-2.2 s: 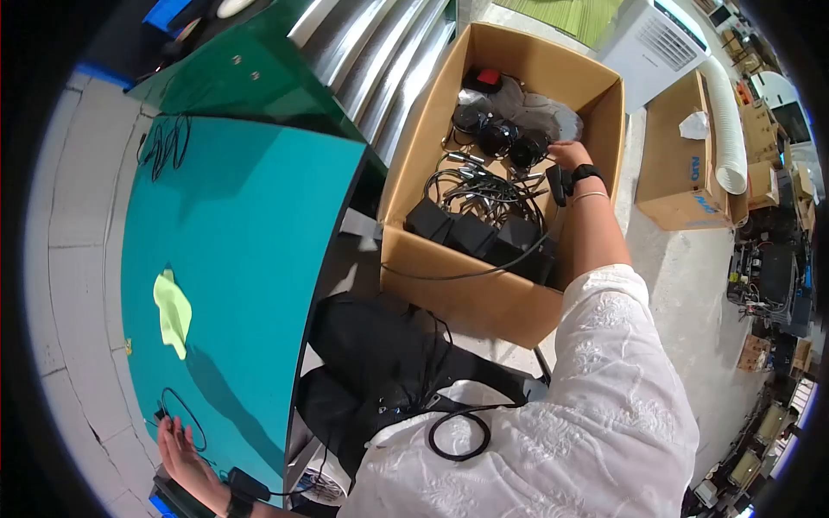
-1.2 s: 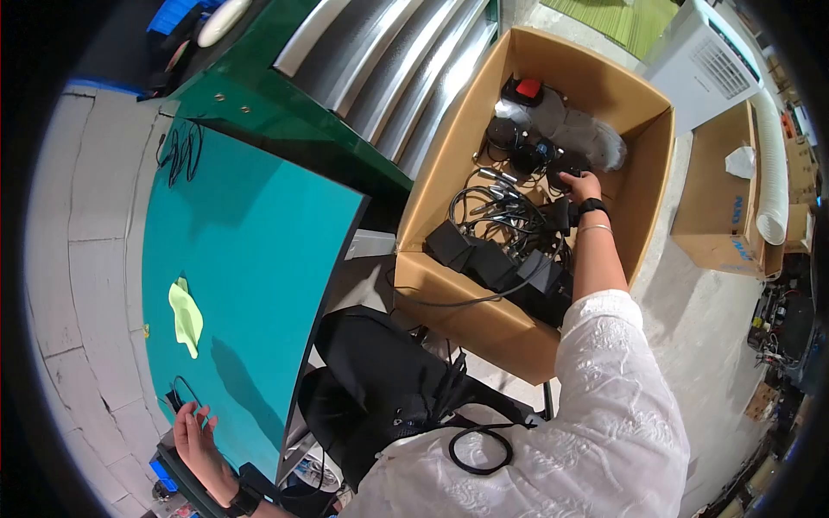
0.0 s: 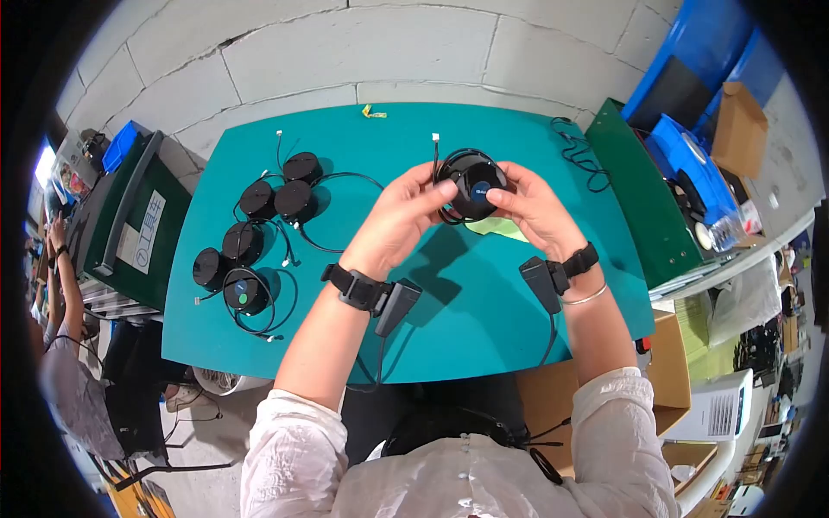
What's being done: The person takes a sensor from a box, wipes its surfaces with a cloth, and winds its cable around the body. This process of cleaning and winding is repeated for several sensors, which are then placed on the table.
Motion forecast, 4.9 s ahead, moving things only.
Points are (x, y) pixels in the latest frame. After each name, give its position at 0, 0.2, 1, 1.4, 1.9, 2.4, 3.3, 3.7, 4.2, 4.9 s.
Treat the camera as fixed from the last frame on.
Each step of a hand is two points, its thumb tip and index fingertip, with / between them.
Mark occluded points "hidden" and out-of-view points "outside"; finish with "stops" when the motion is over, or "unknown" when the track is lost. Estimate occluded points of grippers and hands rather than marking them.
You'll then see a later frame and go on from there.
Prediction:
round black sensor with cable: (474, 185) (458, 194) (458, 201) (462, 204) (461, 198) (462, 207) (457, 208) (459, 207) (455, 197) (456, 204)
left hand: (442, 171)/(461, 167) (450, 208)/(446, 181) (451, 225)/(445, 191) (451, 223)/(444, 194) (450, 220)/(442, 189) (452, 222)/(447, 194) (454, 224)/(447, 190) (448, 216)/(440, 188) (441, 208)/(434, 184) (445, 221)/(438, 199)
right hand: (488, 192)/(481, 173) (470, 208)/(467, 185) (467, 225)/(470, 190) (467, 224)/(472, 181) (472, 219)/(480, 189) (469, 221)/(475, 183) (471, 223)/(471, 192) (471, 219)/(476, 176) stops

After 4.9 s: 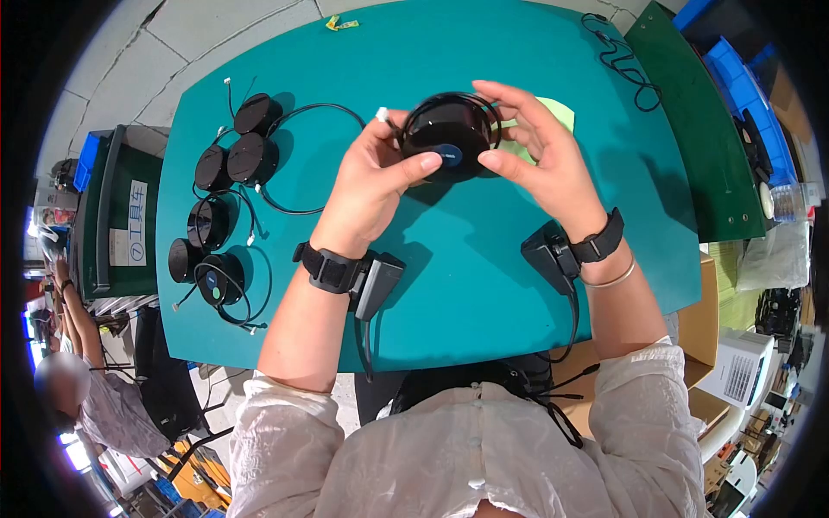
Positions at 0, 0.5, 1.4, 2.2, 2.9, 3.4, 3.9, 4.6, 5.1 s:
round black sensor with cable: (448, 136) (441, 129) (435, 133) (425, 141) (441, 182) (471, 163) (483, 179) (441, 126) (438, 175)
light green cloth: (541, 129) (541, 129) (541, 129) (522, 108) (424, 163) (506, 159) (510, 161) (548, 104) (451, 158)
left hand: (436, 158)/(424, 123) (437, 150)/(428, 104) (424, 136)/(433, 106) (394, 139)/(421, 99) (416, 144)/(443, 114) (509, 216)/(466, 111) (493, 226)/(478, 113) (386, 116)/(453, 98) (416, 135)/(464, 131)
right hand: (477, 159)/(479, 90) (474, 143)/(473, 91) (481, 124)/(456, 144) (545, 94)/(535, 99) (457, 188)/(440, 159) (478, 160)/(478, 122) (502, 124)/(488, 111) (572, 92)/(544, 77) (450, 174)/(440, 110)

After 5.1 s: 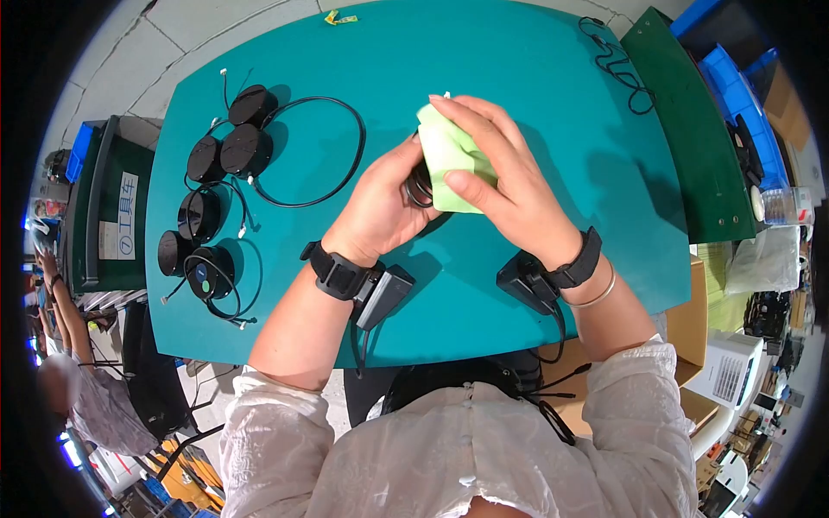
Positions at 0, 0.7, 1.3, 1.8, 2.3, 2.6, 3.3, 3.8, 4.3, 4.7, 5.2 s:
round black sensor with cable: (434, 175) (451, 157) (428, 147) (444, 153) (454, 142) (456, 144) (420, 117) (427, 118) (424, 141) (445, 141) (450, 133)
light green cloth: (452, 155) (514, 127) (467, 145) (484, 176) (450, 224) (456, 231) (467, 170) (505, 92) (436, 143) (472, 108) (513, 113)
left hand: (414, 134)/(461, 132) (407, 120)/(479, 124) (390, 127)/(445, 117) (426, 135)/(417, 113) (467, 161)/(427, 102) (476, 186)/(438, 97) (444, 150)/(396, 77) (367, 103)/(430, 102) (372, 111)/(419, 111) (404, 127)/(435, 94) (453, 169)/(432, 86)
right hand: (448, 172)/(440, 109) (517, 104)/(493, 96) (473, 141)/(463, 106) (481, 142)/(463, 123) (473, 150)/(448, 143) (473, 150)/(452, 151) (507, 121)/(479, 115) (518, 126)/(503, 94) (444, 215)/(406, 152) (477, 149)/(465, 80) (551, 96)/(526, 75)

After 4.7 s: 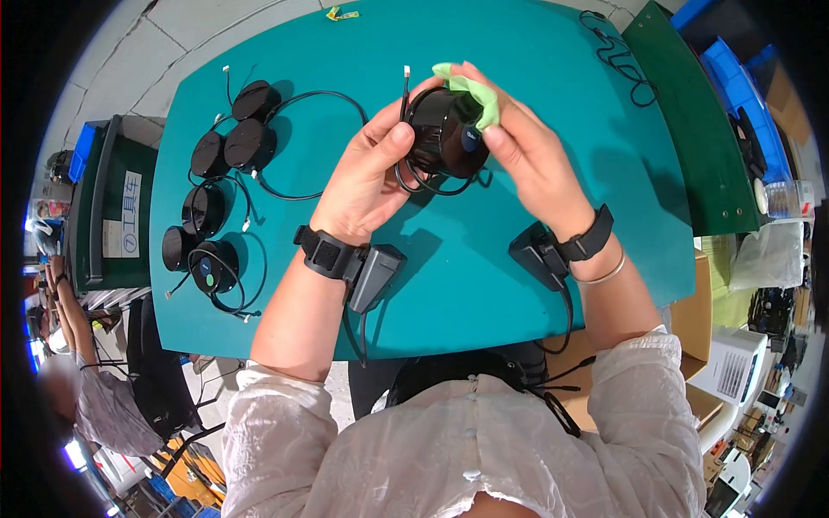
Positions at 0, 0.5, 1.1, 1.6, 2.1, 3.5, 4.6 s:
round black sensor with cable: (448, 131) (453, 123) (440, 149) (413, 109) (452, 137) (464, 149) (421, 151)
light green cloth: (474, 96) (515, 103) (444, 119) (463, 150) (485, 128) (483, 128) (451, 125)
left hand: (407, 116)/(437, 85) (456, 157)/(434, 77) (434, 120)/(425, 100) (361, 94)/(415, 97) (422, 118)/(441, 105) (460, 146)/(447, 107) (397, 110)/(437, 110)
right hand: (480, 137)/(467, 71) (553, 86)/(527, 66) (469, 154)/(443, 123) (471, 163)/(456, 143) (496, 104)/(466, 92) (480, 142)/(470, 108) (452, 190)/(420, 136)

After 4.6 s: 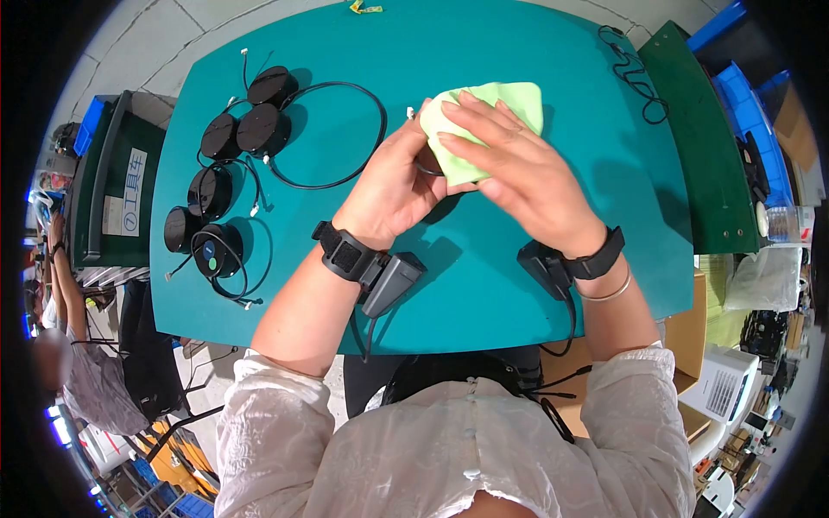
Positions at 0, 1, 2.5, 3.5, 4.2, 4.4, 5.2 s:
round black sensor with cable: (440, 150) (486, 142) (480, 125) (491, 129) (480, 121) (488, 131) (478, 151)
light green cloth: (479, 127) (557, 138) stops
left hand: (421, 107)/(458, 111) (485, 151)/(480, 103) (435, 125)/(462, 108) (440, 141)/(443, 84) (458, 144)/(458, 87) (468, 155)/(475, 104) (484, 174)/(495, 118)
right hand: (473, 191)/(445, 135) (533, 111)/(521, 80) (480, 186)/(506, 84) (513, 158)/(524, 102) (508, 139)/(507, 86) (503, 143)/(507, 98) (491, 153)/(495, 134)

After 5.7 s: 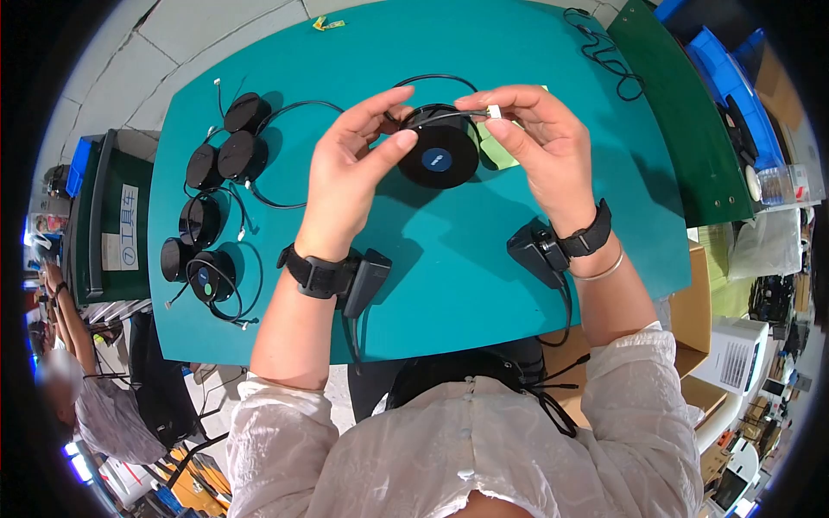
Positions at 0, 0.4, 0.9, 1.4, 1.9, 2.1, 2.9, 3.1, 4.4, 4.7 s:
round black sensor with cable: (438, 148) (427, 151) (378, 134) (397, 151) (399, 107) (349, 98) (208, 137) (208, 141) hidden hidden
left hand: (413, 134)/(407, 93) (382, 116)/(409, 98) (358, 117)/(411, 113) (368, 126)/(410, 120) (359, 103)/(383, 83) (321, 95)/(329, 70) (188, 138)/(190, 136) (192, 137)/(198, 142) (621, 322)/(617, 314) (615, 299)/(607, 285)
right hand: (484, 123)/(478, 107) (535, 95)/(518, 83) (484, 182)/(494, 148) (494, 168)/(505, 142) (495, 103)/(491, 80) (518, 87)/(513, 69) (509, 90)/(499, 84) (505, 91)/(495, 86) (655, 353)/(655, 352) (642, 345)/(647, 345)

